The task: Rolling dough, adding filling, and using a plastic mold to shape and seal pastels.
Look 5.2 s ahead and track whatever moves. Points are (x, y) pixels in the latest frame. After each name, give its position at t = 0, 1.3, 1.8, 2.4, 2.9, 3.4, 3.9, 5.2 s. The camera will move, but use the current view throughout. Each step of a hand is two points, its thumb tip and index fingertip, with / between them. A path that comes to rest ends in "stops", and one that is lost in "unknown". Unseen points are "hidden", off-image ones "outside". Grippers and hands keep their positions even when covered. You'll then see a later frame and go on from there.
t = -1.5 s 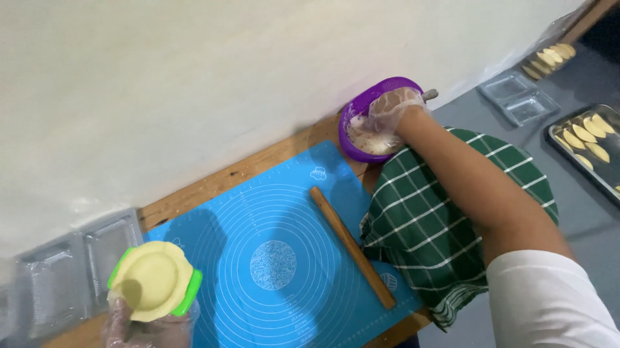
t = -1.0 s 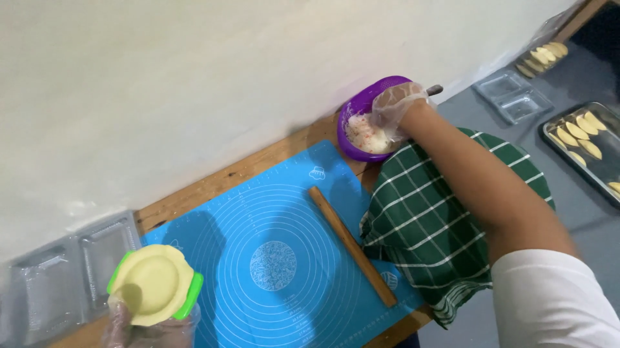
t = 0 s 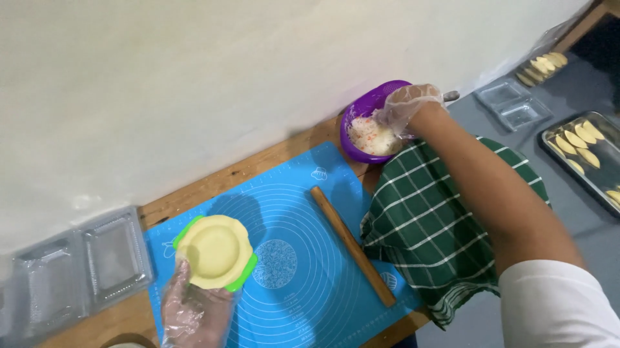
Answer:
green plastic pastel mold with dough wrapper: (215, 252) (238, 249) (242, 251) (250, 244) (267, 230) (302, 197) (304, 198) (315, 182)
metal spoon: (417, 104) (405, 109) (393, 119) (402, 113) (408, 107) (418, 102) (426, 89) (424, 97)
left hand: (185, 259)/(194, 239) (211, 255)/(218, 237) (215, 257)/(224, 241) (225, 249)/(232, 237) (242, 229)/(252, 217) (283, 184)/(294, 180) (284, 183)/(293, 183) (296, 168)/(308, 166)
right hand: (387, 119)/(390, 114) (381, 122)/(395, 120) (361, 129)/(378, 135) (364, 128)/(383, 122) (368, 123)/(392, 124) (391, 115)/(409, 118) (402, 103)/(414, 108) (382, 98)/(408, 112)

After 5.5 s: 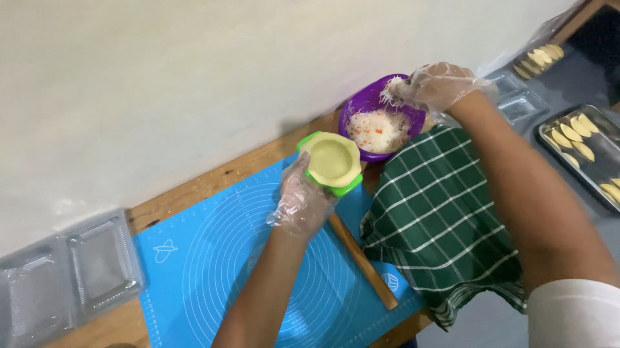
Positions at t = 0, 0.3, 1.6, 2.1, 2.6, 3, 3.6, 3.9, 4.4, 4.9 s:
green plastic pastel mold with dough wrapper: (330, 162) (351, 139) (365, 137) (369, 145) (368, 146) (368, 145) (368, 146) (356, 143) (311, 177) (257, 240)
metal spoon: (436, 87) (452, 69) (418, 105) (412, 108) (415, 108) (419, 108) (410, 120) (431, 100) (403, 121) (386, 128)
left hand: (307, 150)/(324, 145) (326, 129)/(338, 119) (349, 128)/(347, 122) (342, 136)/(353, 134) (343, 138)/(352, 132) (343, 138)/(354, 133) (342, 138)/(355, 136) (328, 133)/(343, 133) (284, 177)/(291, 168) (228, 246)/(237, 226)
right hand: (389, 86)/(421, 104) (402, 63)/(436, 91) (367, 121)/(393, 121) (375, 132)/(398, 129) (389, 126)/(402, 127) (390, 127)/(407, 132) (383, 130)/(399, 132) (403, 105)/(415, 110) (389, 116)/(397, 115) (273, 219)/(257, 189)

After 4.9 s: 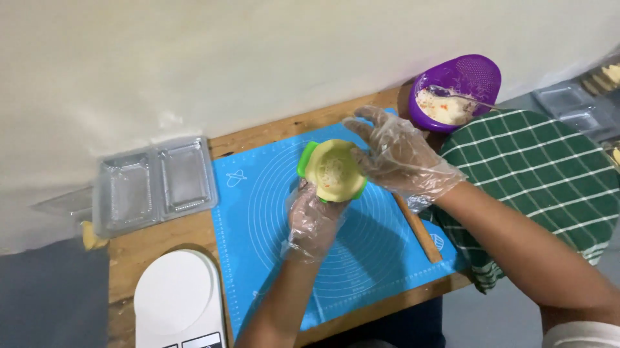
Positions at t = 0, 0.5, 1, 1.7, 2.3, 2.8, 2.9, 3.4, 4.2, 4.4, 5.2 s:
green plastic pastel mold with dough wrapper: (333, 171) (308, 186) (305, 184) (303, 184) (317, 189) stops
left hand: (309, 169)/(316, 157) (310, 194)/(304, 175) (288, 188)/(287, 171) (283, 182)/(287, 171) (304, 180)/(305, 174) (295, 180)/(299, 177) (296, 180)/(300, 177) (300, 183)/(304, 180) (295, 180)/(302, 182) (294, 180)/(300, 181) (300, 179)/(304, 178)
right hand: (356, 150)/(346, 123) (334, 188)/(329, 134) (318, 194)/(323, 151) (326, 192)/(314, 180) (335, 196)/(319, 165) (339, 207)/(318, 196) (339, 204)/(317, 184) (324, 209)/(310, 163) (342, 196)/(317, 161) (338, 195)/(323, 154) (319, 208)/(311, 170)

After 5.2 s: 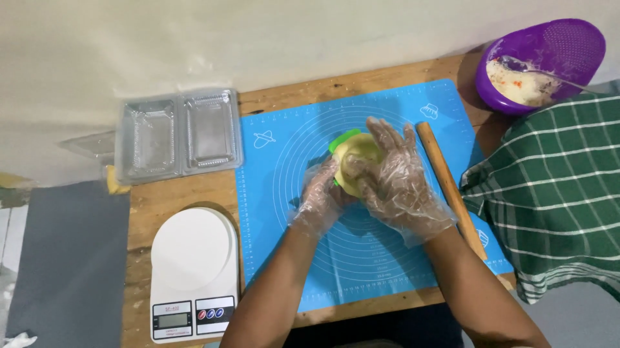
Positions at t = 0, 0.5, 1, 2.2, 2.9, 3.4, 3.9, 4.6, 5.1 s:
green plastic pastel mold with dough wrapper: (356, 163) (355, 156) (347, 151) (351, 158) (353, 155) (354, 158) (368, 172) (366, 177) (349, 182)
left hand: (338, 148)/(340, 148) (334, 151)/(341, 147) (326, 156)/(343, 145) (320, 141)/(332, 138) (339, 151)/(325, 134) (371, 167)/(349, 143) (390, 187)/(362, 162) (378, 180)/(363, 173) (354, 176)/(336, 172)
right hand: (357, 184)/(354, 139) (398, 158)/(381, 143) (371, 166)/(366, 142) (370, 151)/(371, 144) (351, 169)/(360, 147) (366, 157)/(365, 135) (400, 141)/(387, 153) (384, 162)/(383, 153) (355, 169)/(367, 176)

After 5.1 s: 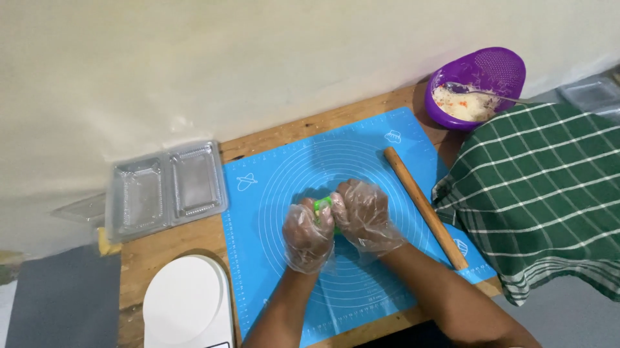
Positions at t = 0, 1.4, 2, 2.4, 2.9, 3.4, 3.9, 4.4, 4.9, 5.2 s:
green plastic pastel mold with dough wrapper: (325, 210) (325, 223) (325, 220) (327, 222) (331, 211) (334, 205) (325, 215) (332, 216) (333, 223) (333, 226)
left hand: (326, 204)/(309, 203) (327, 207)/(325, 218) (308, 210)/(309, 212) (322, 207)/(322, 216) (314, 203)/(313, 193) (341, 206)/(322, 198) (326, 205)/(321, 209) (325, 204)/(322, 207) (315, 206)/(315, 208) (319, 210)/(318, 219)
right hand: (329, 197)/(343, 203) (320, 203)/(333, 201) (330, 205)/(336, 202) (330, 201)/(331, 197) (335, 190)/(347, 194) (338, 191)/(343, 194) (329, 200)/(335, 212) (336, 197)/(349, 210) (328, 198)/(338, 205) (328, 201)/(340, 212)

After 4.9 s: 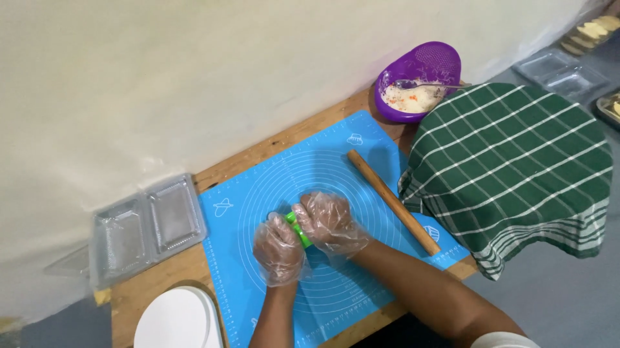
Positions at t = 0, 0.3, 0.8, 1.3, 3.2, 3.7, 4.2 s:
left hand: (276, 216)/(278, 218) (283, 219)/(285, 228) (274, 218)/(278, 224) (287, 211)/(288, 219) (287, 221)/(289, 235) (268, 219)/(279, 232) (281, 220)/(283, 212)
right hand: (288, 206)/(301, 211) (292, 209)/(306, 217) (293, 207)/(300, 208) (297, 215)/(302, 213) (299, 213)/(286, 221) (293, 209)/(300, 208) (298, 203)/(305, 218)

